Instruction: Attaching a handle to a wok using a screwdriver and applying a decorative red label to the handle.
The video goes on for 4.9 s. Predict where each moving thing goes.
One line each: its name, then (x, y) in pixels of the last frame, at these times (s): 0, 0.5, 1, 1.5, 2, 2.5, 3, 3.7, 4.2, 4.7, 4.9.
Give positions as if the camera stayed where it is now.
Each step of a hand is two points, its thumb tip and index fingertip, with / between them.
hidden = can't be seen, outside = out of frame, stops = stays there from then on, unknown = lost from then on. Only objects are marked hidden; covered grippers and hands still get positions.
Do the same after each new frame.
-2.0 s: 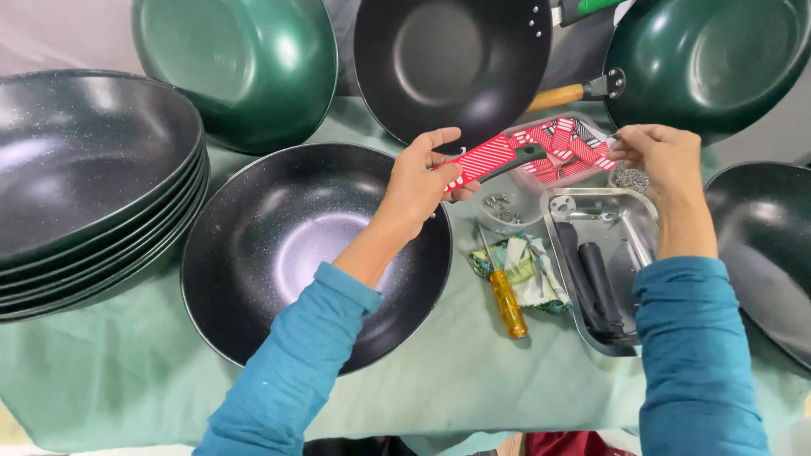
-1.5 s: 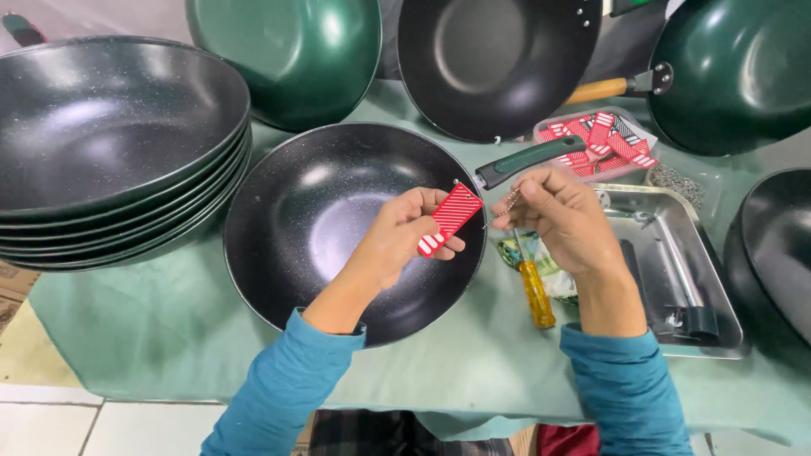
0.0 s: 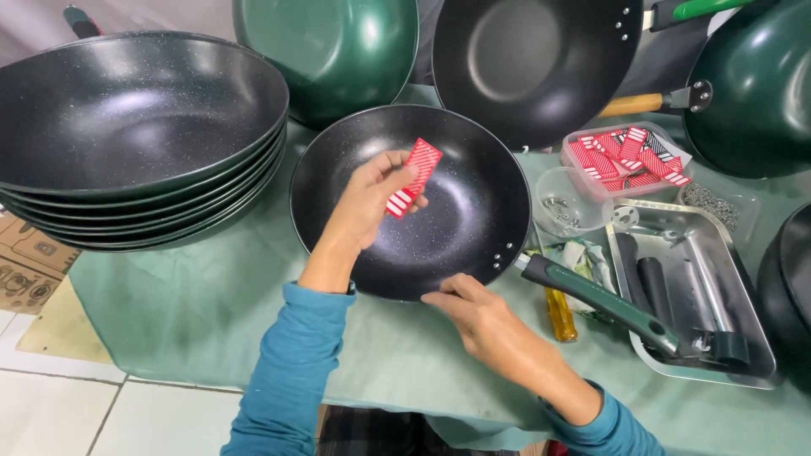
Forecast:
red and white striped label: (414, 176) (454, 214) (445, 231) (442, 229) (446, 232) (441, 232) (445, 229) (453, 228) (452, 235) (456, 230) (459, 237)
small metal ball chain: hidden (491, 204) (469, 201) hidden hidden hidden (466, 202) (473, 236) hidden hidden hidden
left hand: (416, 169)/(418, 163) (453, 212)/(458, 190) (448, 215)/(466, 209) (445, 212)/(462, 208) (452, 215)/(467, 204) (447, 207)/(458, 192) (451, 209)/(462, 195) (460, 219)/(463, 208) (460, 222)/(456, 219) (454, 218)/(457, 217) (460, 223)/(462, 221)
right hand: (454, 310)/(425, 298) (502, 201)/(492, 175) (474, 196)/(474, 165) (468, 200)/(468, 175) (471, 199)/(471, 193) (468, 205)/(463, 198) (470, 209)/(478, 177) (473, 215)/(474, 187) (468, 221)/(461, 209) (462, 227)/(456, 215) (462, 226)/(460, 210)

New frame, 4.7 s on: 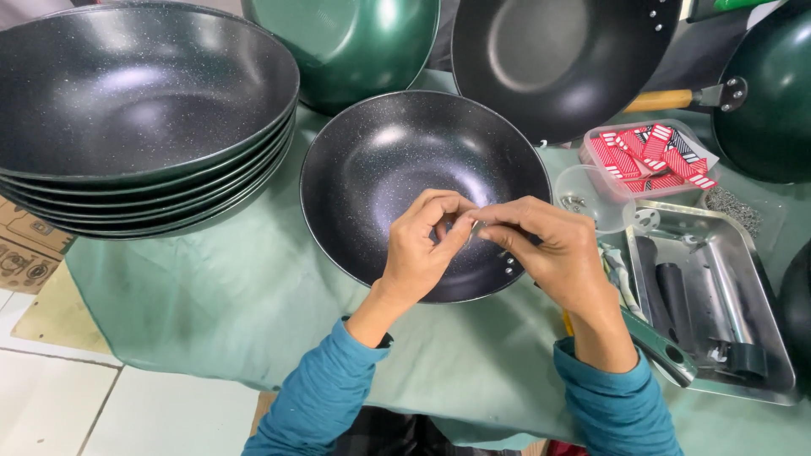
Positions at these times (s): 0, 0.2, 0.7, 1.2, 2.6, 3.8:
red and white striped label: (473, 228) (475, 236) (475, 234) (544, 316) (658, 252) (633, 229)
small metal ball chain: hidden hidden (486, 231) (563, 339) hidden hidden
left hand: (470, 215)/(474, 214) (476, 221)/(478, 219) (465, 212)/(465, 212) (526, 310)/(527, 305) (652, 264)/(643, 261) (625, 230)/(614, 228)
right hand: (479, 226)/(474, 213) (479, 224)/(479, 208) (491, 235)/(486, 227) (575, 352)/(564, 333) (683, 237)/(701, 226) (640, 221)/(649, 214)

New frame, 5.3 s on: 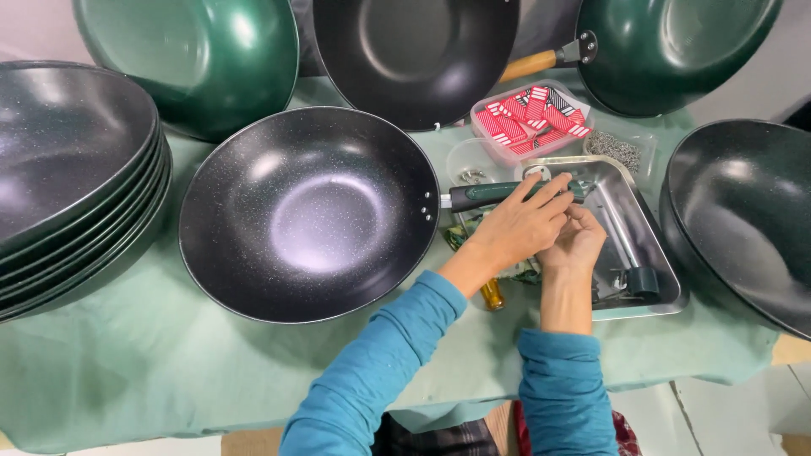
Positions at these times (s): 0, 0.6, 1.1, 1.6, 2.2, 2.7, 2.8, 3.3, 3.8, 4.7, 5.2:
red and white striped label: hidden (552, 213) hidden hidden (556, 233) (552, 238) (552, 238) (549, 240) (545, 242) (528, 248) hidden
left hand: (561, 215)/(555, 217) (545, 209)/(537, 211) (544, 216)/(534, 215) (545, 213)/(539, 211) (560, 188)/(553, 184) (563, 190)/(552, 188) (563, 193)/(555, 193) (554, 203)/(565, 197) (561, 203)/(561, 195) (557, 198)/(551, 196) (550, 196)/(543, 194)
right hand: (567, 211)/(567, 209) (560, 212)/(565, 202) (562, 209)/(591, 193) (558, 195)/(564, 183) (565, 194)/(567, 190) (567, 194)/(569, 193) (565, 195)/(566, 194) (568, 195)/(569, 198) (566, 195)/(558, 200) (564, 199)/(572, 198) (560, 200)/(565, 197)

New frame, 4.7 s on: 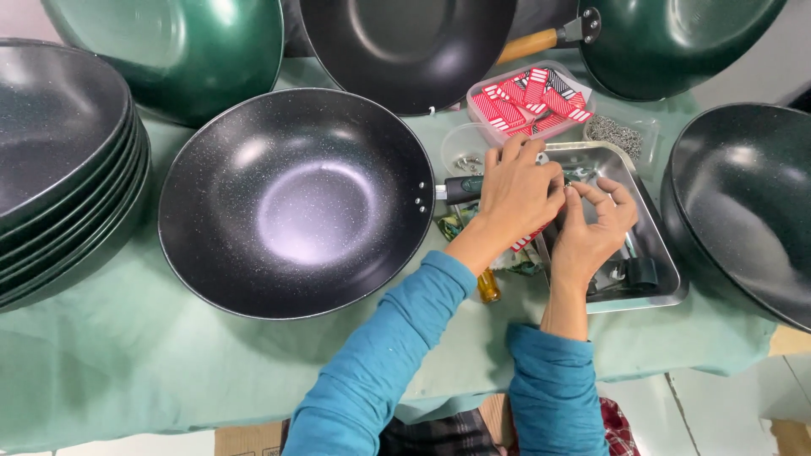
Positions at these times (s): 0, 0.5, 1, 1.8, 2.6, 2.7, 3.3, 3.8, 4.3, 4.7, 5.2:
red and white striped label: (528, 238) hidden hidden hidden hidden hidden hidden hidden hidden (526, 215) (526, 215)
green and white patterned cloth: (517, 257) (517, 257) (517, 257) (517, 257) (517, 257) (517, 257) (517, 257) (517, 257) (517, 257) (517, 257) (455, 243)
left hand: (559, 186)/(553, 184) (552, 184)/(544, 182) (556, 184)/(548, 185) (555, 183)/(546, 189) (552, 185)/(548, 185) (553, 186)/(548, 184) (553, 188)/(544, 189) (553, 187)/(545, 181) (543, 177)/(539, 174) (486, 237)/(490, 230) (474, 268)/(479, 256)
right hand: (567, 187)/(575, 186) (562, 188)/(568, 185) (562, 189)/(568, 190) (561, 187)/(568, 185) (565, 187)/(571, 185) (568, 186)/(571, 185) (564, 186)/(570, 189) (567, 186)/(570, 189) (580, 192)/(583, 185) (516, 227)/(499, 217) (502, 262)/(482, 238)

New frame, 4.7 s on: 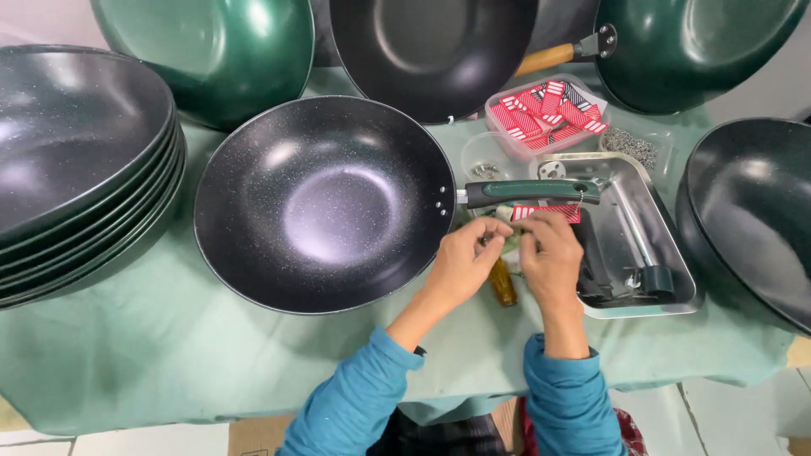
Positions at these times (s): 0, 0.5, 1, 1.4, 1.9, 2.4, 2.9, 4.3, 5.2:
green and white patterned cloth: (509, 241) (481, 240) (504, 286) (490, 271) (472, 230) (474, 162) (529, 170) (491, 196) (465, 204)
left hand: (503, 241)/(507, 234) (489, 271)/(495, 260) (485, 272)/(494, 267) (498, 266)/(501, 242) (479, 244)/(494, 232) (489, 238)/(487, 209) (490, 252)/(480, 196) (488, 258)/(481, 222) (486, 253)/(464, 237)
right hand: (532, 232)/(515, 222) (516, 267)/(497, 243) (574, 284)/(561, 244) (569, 274)/(573, 237) (535, 240)/(541, 222) (484, 180)/(485, 172) (525, 172)/(538, 173) (491, 182)/(510, 188) (469, 194)/(482, 185)

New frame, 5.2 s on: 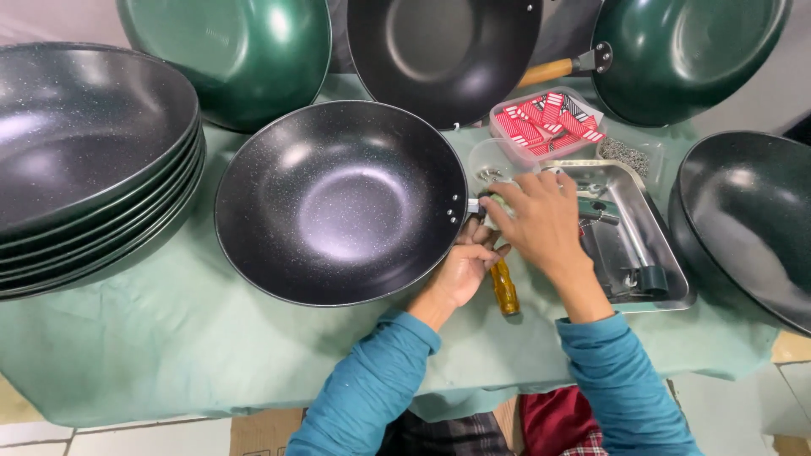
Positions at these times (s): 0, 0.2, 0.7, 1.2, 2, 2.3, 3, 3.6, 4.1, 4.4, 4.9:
green and white patterned cloth: (501, 203) (567, 216) (490, 184) (536, 194) (513, 203) (471, 188) (500, 247) (526, 281) (530, 246) (517, 262) (496, 242)
left hand: (498, 256)/(477, 239) (496, 257)/(494, 205) (488, 252)/(475, 226) (487, 253)/(486, 200) (486, 255)/(483, 205) (483, 256)/(476, 226) (485, 268)/(496, 216) (484, 265)/(481, 243) (488, 268)/(496, 215) (482, 276)/(486, 243) (456, 281)/(447, 250)
right hand: (483, 198)/(496, 190) (551, 179)/(563, 190) (469, 207)/(477, 187) (530, 177)/(540, 178) (494, 211)/(499, 186) (453, 216)/(455, 198) (500, 279)/(489, 265) (525, 319)/(512, 291) (524, 270)/(520, 255) (510, 296)/(505, 277) (484, 256)/(488, 247)

